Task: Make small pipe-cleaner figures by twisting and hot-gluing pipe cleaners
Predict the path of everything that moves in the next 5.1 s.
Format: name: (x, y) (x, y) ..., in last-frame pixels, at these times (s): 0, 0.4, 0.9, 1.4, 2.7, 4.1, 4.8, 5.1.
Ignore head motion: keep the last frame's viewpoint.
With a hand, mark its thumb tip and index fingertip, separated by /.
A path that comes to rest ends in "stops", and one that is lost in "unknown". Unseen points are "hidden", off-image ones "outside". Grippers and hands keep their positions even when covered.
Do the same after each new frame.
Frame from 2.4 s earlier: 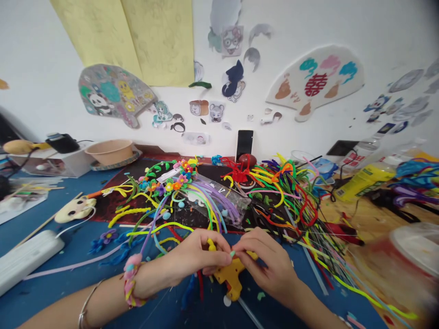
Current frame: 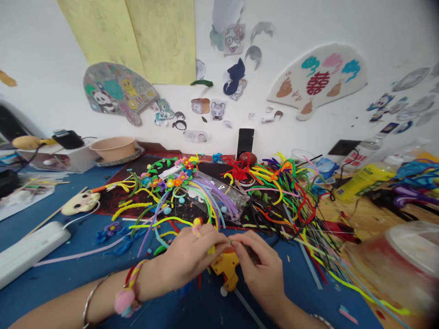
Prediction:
small yellow pipe-cleaner flower: (211, 249) (206, 234) (206, 233) (204, 241) (207, 246) (205, 246) (208, 262) (206, 254)
left hand: (224, 246)/(226, 244) (229, 243)/(226, 247) (230, 239)/(228, 250) (229, 243)/(218, 261) (229, 252)/(226, 263) (228, 247)/(228, 248) (218, 254)/(225, 256) (217, 255)/(224, 253)
right hand: (236, 243)/(229, 245) (235, 244)/(227, 243) (233, 246)/(228, 243) (231, 251)/(227, 246) (227, 254)/(230, 254) (236, 249)/(225, 240) (233, 254)/(224, 246) (232, 259)/(223, 246)

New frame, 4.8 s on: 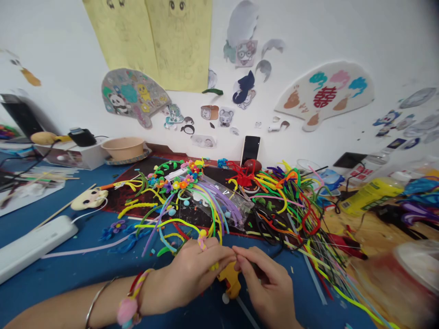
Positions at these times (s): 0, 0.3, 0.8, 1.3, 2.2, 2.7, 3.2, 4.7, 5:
small yellow pipe-cleaner flower: (215, 266) (213, 257) (210, 245) (209, 241) (209, 250) (211, 247) (212, 246) (214, 257) (214, 264)
left hand: (225, 259)/(232, 260) (224, 260)/(231, 258) (234, 256)/(231, 263) (231, 241)/(228, 250) (233, 250)/(230, 258) (234, 255)/(229, 265) (237, 249)/(231, 259) (234, 255)/(238, 254) (227, 257)/(239, 252)
right hand: (240, 259)/(231, 251) (239, 265)/(230, 251) (246, 253)/(235, 253) (240, 249)/(232, 249) (242, 251)/(236, 252) (239, 256)/(233, 259) (244, 253)/(236, 253) (244, 249)/(240, 255) (243, 251)/(239, 258)

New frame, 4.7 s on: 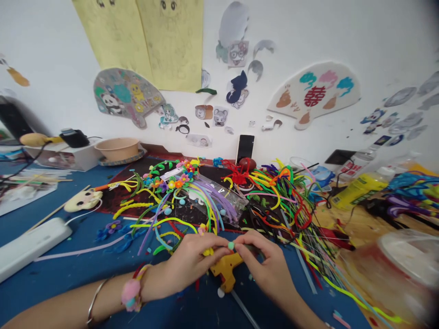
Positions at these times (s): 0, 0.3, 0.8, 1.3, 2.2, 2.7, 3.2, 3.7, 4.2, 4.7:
black scissors: hidden hidden hidden hidden hidden hidden (260, 215) (259, 216) (271, 220) (267, 208)
mint green pipe cleaner: (231, 246) (230, 248) (223, 242) (217, 247) (222, 243) (226, 240) (239, 245) (239, 245) (237, 236) (230, 196)
small yellow pipe-cleaner flower: (208, 252) (208, 259) (211, 243) (213, 250) (203, 268) hidden hidden hidden hidden hidden
left hand: (227, 250)/(231, 249) (221, 251)/(232, 246) (218, 230)/(228, 232) (218, 235)/(228, 232) (220, 238)/(220, 254) (221, 240)/(216, 251) (213, 242)/(210, 254) (213, 244)/(210, 256) (212, 237)/(209, 249) (200, 210)/(202, 220)
right hand: (237, 244)/(233, 249) (236, 246)/(232, 252) (234, 248)/(224, 242) (233, 250)/(222, 247) (239, 245)/(229, 243) (239, 243)/(231, 242) (266, 215)/(264, 214) (264, 217)/(268, 223) (270, 213)/(270, 218) (274, 223)/(256, 215)

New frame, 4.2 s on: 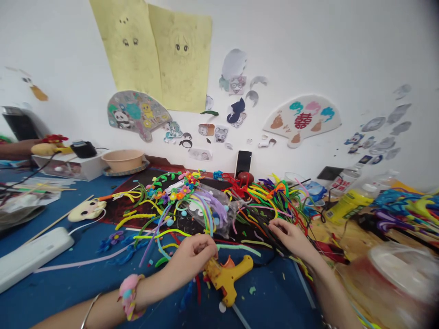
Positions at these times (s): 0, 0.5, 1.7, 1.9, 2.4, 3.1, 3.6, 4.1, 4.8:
yellow hot glue gun: (226, 277) (226, 277) (226, 277) (226, 277) (226, 277) (226, 277) (226, 277) (229, 277) (257, 250)
black scissors: (270, 232) (266, 220) (243, 244) (242, 245) (241, 243) (245, 217) hidden hidden hidden
mint green pipe cleaner: (239, 247) (232, 208) (255, 216) (256, 215) (250, 215) (238, 216) (231, 217) stops
small yellow pipe-cleaner flower: hidden hidden (215, 249) hidden hidden hidden hidden (195, 244) (179, 245)
tiny mint pipe-cleaner coil: hidden hidden hidden hidden hidden (234, 230) (240, 240) (206, 226) (187, 220)
left hand: (217, 247)/(213, 259) (206, 220)/(207, 230) (230, 218)/(226, 232) (231, 217)/(226, 232) (230, 215)/(222, 230) (238, 223)/(232, 234) (243, 241)/(239, 250) (209, 227)/(204, 235) (190, 224)/(187, 230)
right hand: (269, 225)/(268, 230) (273, 234)/(255, 227) (248, 274)/(238, 273) (247, 273)/(236, 274) (243, 270)/(237, 277) (250, 234)/(251, 226) (244, 241)/(240, 244) (247, 277)/(231, 269) (246, 254)/(250, 247)

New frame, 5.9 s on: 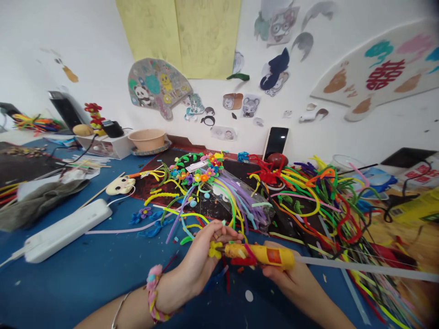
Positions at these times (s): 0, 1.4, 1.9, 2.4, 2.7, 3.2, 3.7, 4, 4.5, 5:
yellow hot glue gun: (259, 255) (258, 257) (258, 258) (258, 259) (257, 259) (257, 262) (257, 262) (257, 262) (260, 265) (262, 268)
tiny mint pipe-cleaner coil: (224, 223) (218, 217) (213, 213) (212, 212) (211, 212) stops
left hand: (224, 223)/(233, 233) (221, 217)/(223, 228) (217, 215)/(216, 225) (218, 213)/(215, 224) (214, 212)/(213, 223) (213, 213)/(211, 222) (213, 212)/(211, 221) (212, 212)/(211, 221) (209, 212)/(209, 221) (209, 213)/(208, 224)
right hand: (262, 268)/(266, 271) (257, 268)/(269, 274) (257, 271)/(269, 275) (257, 273)/(267, 276) (256, 273)/(266, 276) (254, 275)/(261, 276) (254, 274)/(261, 274) (254, 277)/(261, 276) (256, 279)/(262, 276) (258, 286)/(265, 278)

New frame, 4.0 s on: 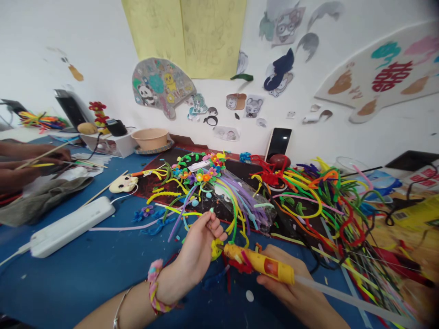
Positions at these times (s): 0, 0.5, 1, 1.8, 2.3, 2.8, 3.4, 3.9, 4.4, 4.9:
yellow hot glue gun: (259, 262) (262, 265) (264, 268) (265, 270) (264, 271) (263, 269) (253, 262) (250, 263) (265, 266) (299, 308)
tiny mint pipe-cleaner coil: (211, 210) (210, 210) (211, 210) (211, 211) (210, 211) (209, 210) (214, 220) hidden hidden hidden
left hand: (215, 212)/(214, 220) (211, 211)/(212, 220) (211, 212)/(210, 223) (213, 214)/(212, 224) (212, 212)/(211, 224) (211, 210)/(210, 223) (215, 219)/(217, 230) (218, 231)/(220, 243) (214, 229)/(212, 242) (218, 231)/(214, 243)
right hand: (256, 277)/(262, 276) (258, 279)/(264, 276) (260, 286)/(266, 278) (261, 290)/(265, 279) (260, 289)/(265, 279) (260, 289)/(266, 281) (248, 273)/(259, 272) (245, 275)/(255, 271) (261, 282)/(267, 270) (326, 305)/(300, 268)

